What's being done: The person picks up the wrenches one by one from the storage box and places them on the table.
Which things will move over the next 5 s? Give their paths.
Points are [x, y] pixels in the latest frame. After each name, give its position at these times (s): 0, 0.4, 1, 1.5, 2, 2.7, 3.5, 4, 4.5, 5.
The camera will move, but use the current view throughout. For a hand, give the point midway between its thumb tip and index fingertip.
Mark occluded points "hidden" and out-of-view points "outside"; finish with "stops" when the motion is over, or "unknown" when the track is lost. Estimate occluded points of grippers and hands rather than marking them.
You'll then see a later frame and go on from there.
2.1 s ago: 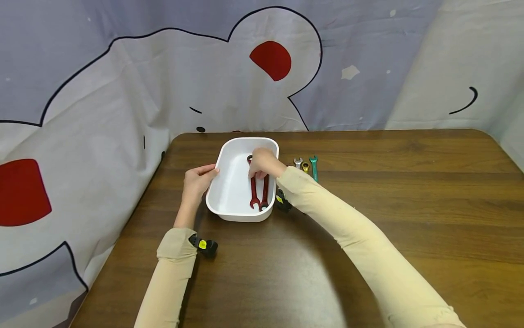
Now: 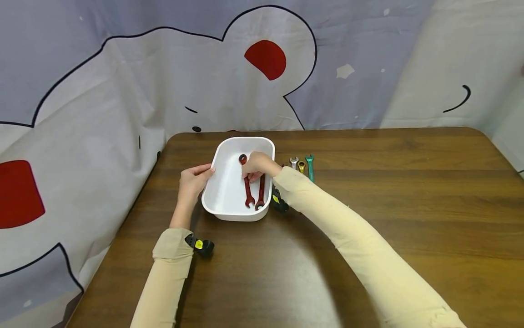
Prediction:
red combination wrench with ring end: [246, 181] [246, 182] [246, 181] [245, 181] [244, 182] [243, 180] [245, 179] [248, 179] [254, 176] [260, 174]
right hand: [244, 177] [244, 176] [244, 176] [244, 175] [243, 174] [242, 172] [241, 174] [244, 174] [249, 169] [256, 165]

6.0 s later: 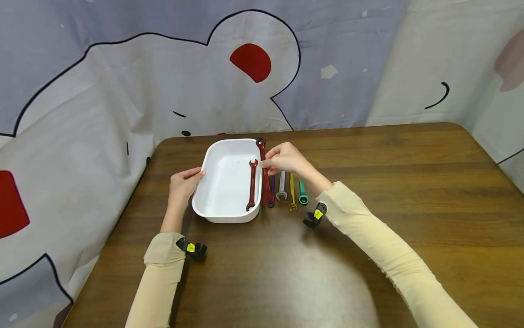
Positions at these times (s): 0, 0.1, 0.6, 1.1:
red combination wrench with ring end: hidden [267, 172] [277, 172] [288, 174]

